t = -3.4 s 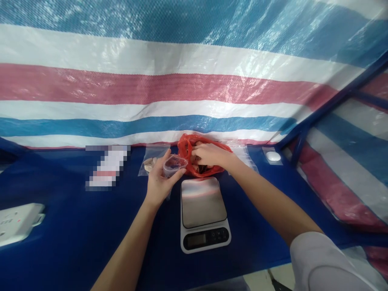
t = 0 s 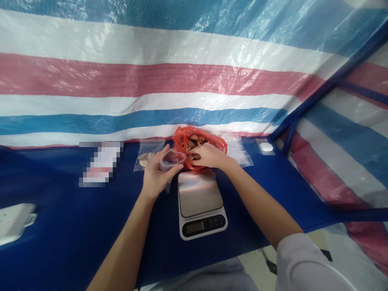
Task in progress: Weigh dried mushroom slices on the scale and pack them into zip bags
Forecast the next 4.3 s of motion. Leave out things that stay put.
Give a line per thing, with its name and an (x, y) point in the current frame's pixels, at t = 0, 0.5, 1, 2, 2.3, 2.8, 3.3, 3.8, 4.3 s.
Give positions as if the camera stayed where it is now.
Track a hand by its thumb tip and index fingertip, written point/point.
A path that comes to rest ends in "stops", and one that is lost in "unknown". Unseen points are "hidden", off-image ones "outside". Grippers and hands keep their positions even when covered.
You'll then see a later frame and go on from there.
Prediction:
clear zip bag with mushroom slices: (172, 164) (176, 166) (178, 168) (177, 166) (188, 169) (198, 177) stops
pale dried mushroom slice: hidden (194, 149) (181, 161) hidden hidden hidden hidden hidden hidden
left hand: (182, 165)/(170, 144) (188, 169)/(176, 146) (192, 173)/(181, 148) (192, 172)/(178, 144) (192, 179)/(185, 149) (197, 188)/(196, 163) (193, 192)/(191, 171) (172, 179)/(172, 164) (174, 175)/(172, 163)
right hand: (192, 161)/(187, 159) (196, 153)/(190, 145) (183, 164)/(180, 163) unknown

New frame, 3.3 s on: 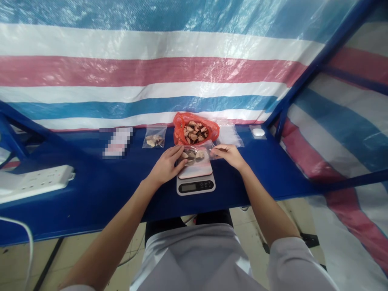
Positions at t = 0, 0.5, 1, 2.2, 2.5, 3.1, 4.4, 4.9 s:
left hand: (187, 164)/(187, 149) (171, 153)/(171, 144) (173, 155)/(172, 146) (174, 154)/(170, 145) (174, 154)/(170, 145) (173, 153)/(170, 144) (192, 139)/(193, 135) (190, 132)/(190, 136)
right hand: (211, 152)/(210, 154) (223, 148)/(221, 146) (218, 154)/(216, 147) (217, 154)/(216, 146) unknown

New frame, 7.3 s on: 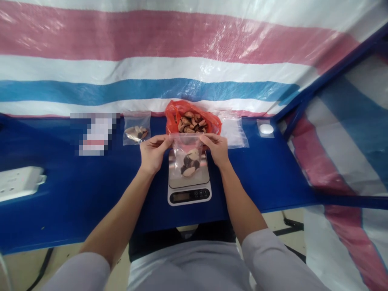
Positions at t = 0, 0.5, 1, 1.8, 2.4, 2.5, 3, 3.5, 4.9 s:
clear zip bag with mushroom slices: (188, 158) (184, 159) (184, 158) (187, 158) (189, 162) (188, 161) (187, 164) (187, 164) (182, 168)
left hand: (173, 138)/(170, 138) (170, 139)/(168, 139) (172, 140)/(170, 139) (174, 138)/(171, 138) (178, 141)/(177, 140) (179, 142)/(178, 140) (180, 144)/(179, 142) (182, 144)/(180, 142) (187, 148)/(185, 143)
right hand: (199, 136)/(198, 138) (196, 137)/(197, 139) (194, 137)/(195, 138) (196, 138)/(196, 138) (194, 139)/(195, 139) (194, 139)/(194, 139) (190, 142)/(192, 143) (191, 143)/(191, 143) (191, 146)/(188, 146)

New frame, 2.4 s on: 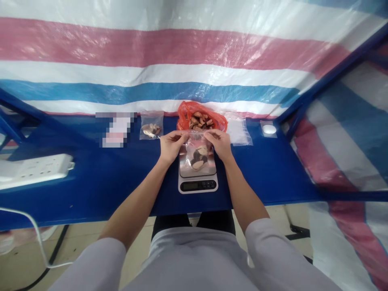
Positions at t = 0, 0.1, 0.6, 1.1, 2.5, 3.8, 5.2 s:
left hand: (190, 134)/(187, 134) (190, 135)/(188, 135) (191, 136)/(190, 136) (193, 137)/(191, 136) (197, 140)/(195, 138) (195, 138)/(192, 137) (186, 134)/(187, 138)
right hand: (203, 133)/(203, 134) (203, 133)/(203, 134) (200, 136)/(201, 137) (201, 136)/(200, 137) (200, 139)/(197, 140) (200, 138)/(200, 138) (204, 135)/(202, 136)

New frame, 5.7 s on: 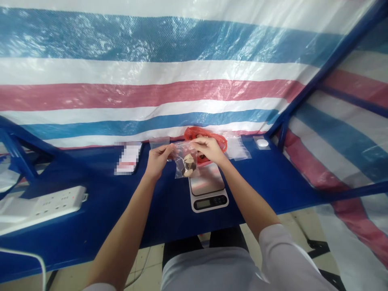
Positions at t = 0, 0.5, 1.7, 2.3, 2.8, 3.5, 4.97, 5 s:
clear zip bag with mushroom slices: (186, 161) (167, 150) (172, 148) (176, 146) stops
left hand: (175, 145)/(177, 150) (160, 137)/(161, 142) (162, 158)/(166, 152) (167, 154)/(169, 150) (179, 162)/(179, 154) (185, 161)/(182, 151) stops
right hand: (190, 145)/(189, 144) (173, 136)/(173, 142) (171, 156)/(172, 151) (174, 155)/(172, 153) (223, 156)/(217, 152) (231, 159)/(231, 150) (238, 153)/(233, 150) (239, 152)/(234, 150)

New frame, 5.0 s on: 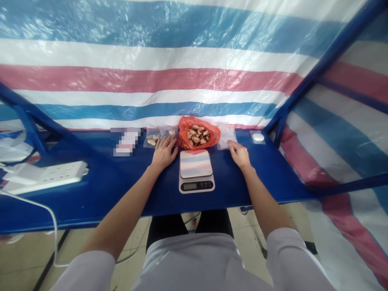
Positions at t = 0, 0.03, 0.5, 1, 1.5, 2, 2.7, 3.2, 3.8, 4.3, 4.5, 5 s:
empty clear zip bag: (227, 137) (227, 137) (230, 137) (211, 139) (203, 140) (200, 140) (167, 156) (172, 157) (176, 158) (179, 156) stops
left hand: (177, 148)/(176, 140) (176, 148)/(176, 140) (177, 132)/(178, 128) (201, 131)/(205, 138) (194, 134)/(195, 133) (192, 136)/(193, 134) (178, 140)/(180, 140) (182, 149)/(183, 144) (187, 139)/(183, 146) (189, 145)/(185, 147) (189, 147)/(185, 149) (187, 147)/(182, 151)
right hand: (229, 144)/(225, 142) (230, 143)/(226, 142) (236, 128)/(229, 129) (218, 123)/(212, 126) (216, 130)/(210, 132) (213, 132)/(210, 135) (183, 139)/(183, 138) (188, 142)/(187, 143) (185, 147)/(185, 148) (186, 149)/(185, 151) (188, 149)/(186, 153) (192, 148)/(190, 151)

